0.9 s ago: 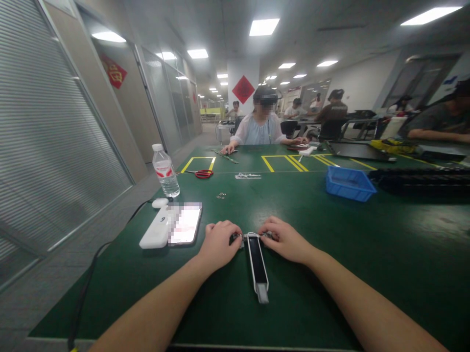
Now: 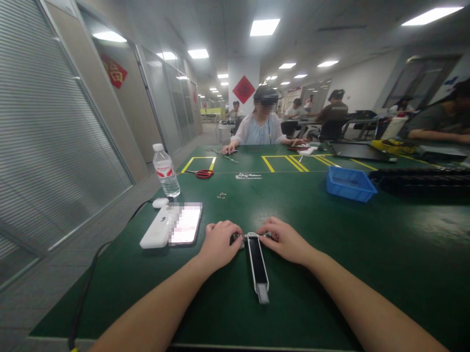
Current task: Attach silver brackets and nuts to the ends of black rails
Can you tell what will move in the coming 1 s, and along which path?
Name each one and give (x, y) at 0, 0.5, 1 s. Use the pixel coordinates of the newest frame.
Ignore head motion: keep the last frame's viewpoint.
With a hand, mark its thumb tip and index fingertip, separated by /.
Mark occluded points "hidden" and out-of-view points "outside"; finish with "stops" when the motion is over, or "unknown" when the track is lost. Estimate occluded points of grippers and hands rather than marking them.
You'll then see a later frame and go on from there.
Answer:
right hand: (260, 237)/(257, 237) (263, 236)/(260, 226) (242, 261)/(253, 224)

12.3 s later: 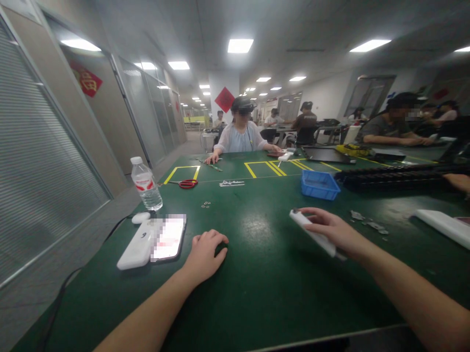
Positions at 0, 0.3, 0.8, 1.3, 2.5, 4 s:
black rail with white frame: (316, 234) (255, 245) (253, 254) (248, 257) (251, 273) (252, 272)
bunch of silver brackets and nuts: (369, 224) (369, 224) (369, 224) (356, 214) (230, 221) (230, 221)
left hand: (224, 250)/(228, 245) (234, 251)/(238, 233) (244, 268)/(252, 247) (254, 295)/(267, 274) (260, 309)/(264, 299) (226, 232)/(230, 220)
right hand: (305, 223)/(298, 212) (251, 246)/(242, 232) (323, 211)/(325, 200) (352, 208)/(355, 210) (287, 194)/(286, 193) (244, 223)/(238, 219)

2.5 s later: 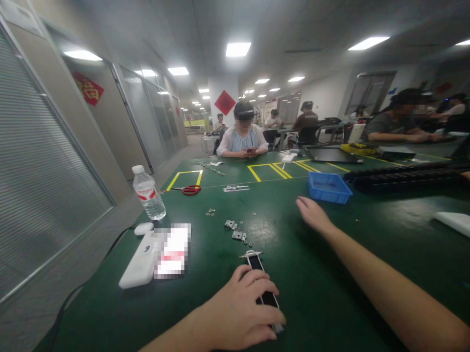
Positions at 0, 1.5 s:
left hand: (279, 338)/(282, 324) (233, 243)/(237, 229)
right hand: (296, 200)/(295, 198) (253, 233)/(246, 227)

